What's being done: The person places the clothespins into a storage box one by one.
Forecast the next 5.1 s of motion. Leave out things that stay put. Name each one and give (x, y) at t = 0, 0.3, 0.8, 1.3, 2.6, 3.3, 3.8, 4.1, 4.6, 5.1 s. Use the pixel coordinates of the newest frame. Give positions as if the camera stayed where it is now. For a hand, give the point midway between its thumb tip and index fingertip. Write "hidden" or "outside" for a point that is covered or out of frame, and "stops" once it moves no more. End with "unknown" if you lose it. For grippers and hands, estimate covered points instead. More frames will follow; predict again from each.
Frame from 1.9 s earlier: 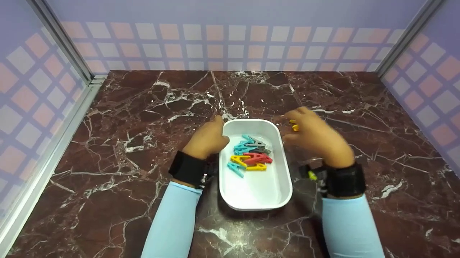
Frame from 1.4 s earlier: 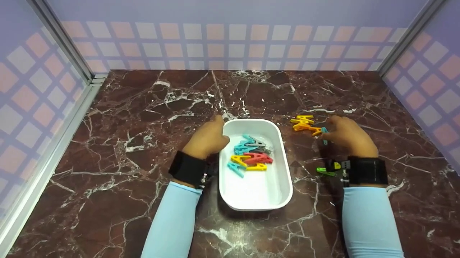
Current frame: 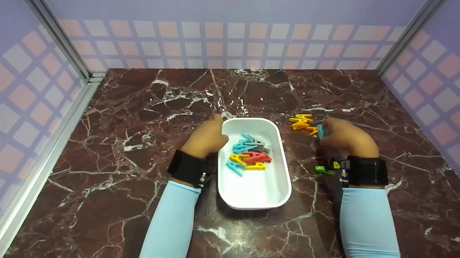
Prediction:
light blue clothespin: (321, 132) (310, 128) (282, 129) (251, 141) (248, 143) stops
right hand: (320, 135) (311, 132) (282, 132) (252, 141) (248, 140) (277, 121) (304, 126) (305, 130) (296, 134) (298, 139)

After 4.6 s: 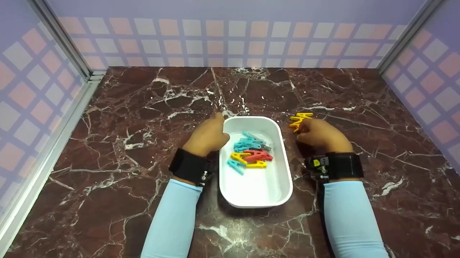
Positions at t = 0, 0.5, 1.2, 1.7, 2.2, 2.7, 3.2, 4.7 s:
orange clothespin: hidden hidden hidden (279, 129) (257, 137) (252, 142) hidden (261, 150)
right hand: (297, 133) (299, 138) (294, 130) (274, 131) (252, 139) (250, 144) (247, 140) (292, 117)

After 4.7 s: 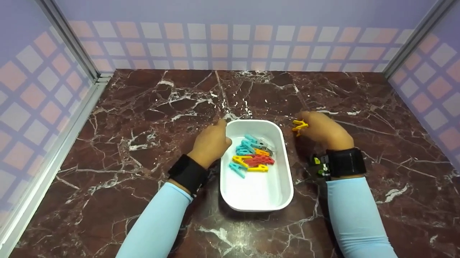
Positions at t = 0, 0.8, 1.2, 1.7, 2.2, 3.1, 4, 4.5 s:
orange clothespin: (298, 132) (297, 129) (296, 134) (292, 134) (293, 134) (287, 130) (252, 152) (258, 150)
right hand: (294, 122) (295, 131) (293, 136) (288, 137) (290, 139) (280, 132) (252, 147) (250, 146)

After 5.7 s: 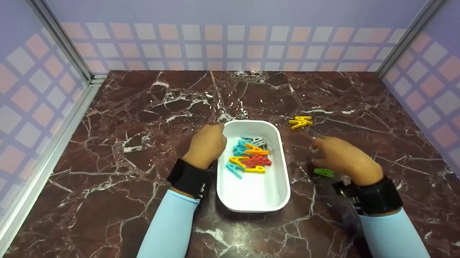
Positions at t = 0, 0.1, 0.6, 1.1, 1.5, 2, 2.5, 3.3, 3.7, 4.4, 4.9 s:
green clothespin: (324, 173) (324, 173) (323, 164) (320, 158) (319, 158) (317, 154) (297, 144) (259, 140) (255, 142) (259, 145) (259, 145)
right hand: (310, 153) (315, 158) (318, 156) (318, 157) (318, 159) (316, 155) (295, 145) (256, 140) (255, 140) (254, 138) (280, 121)

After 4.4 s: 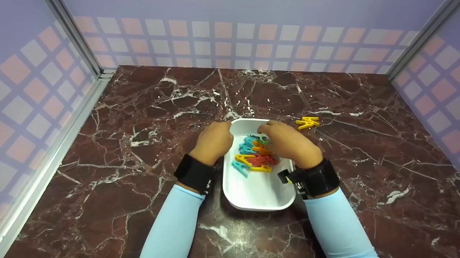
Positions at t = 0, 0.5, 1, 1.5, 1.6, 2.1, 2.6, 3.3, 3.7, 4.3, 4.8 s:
yellow clothespin: (305, 124) (305, 124) (301, 128) (299, 137) (299, 136) (298, 136) (295, 128) (266, 138) (255, 148) (254, 151) (259, 150)
right hand: (260, 137) (287, 121) (296, 126) (295, 135) (295, 135) (295, 136) (291, 131) (263, 141) (254, 150) (254, 148) (250, 147)

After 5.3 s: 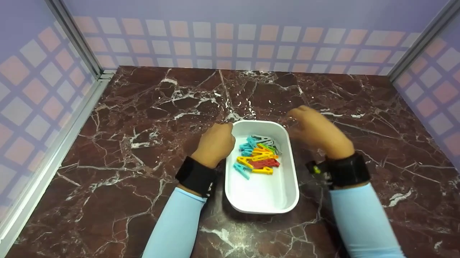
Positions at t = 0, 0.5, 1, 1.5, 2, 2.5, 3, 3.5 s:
yellow clothespin: (312, 123) (311, 123) (311, 128) (312, 129) (296, 128) (272, 139) (260, 148) (259, 148)
right hand: (285, 122) (308, 123) (309, 127) (306, 130) (291, 131) (269, 139) (262, 144) (262, 146)

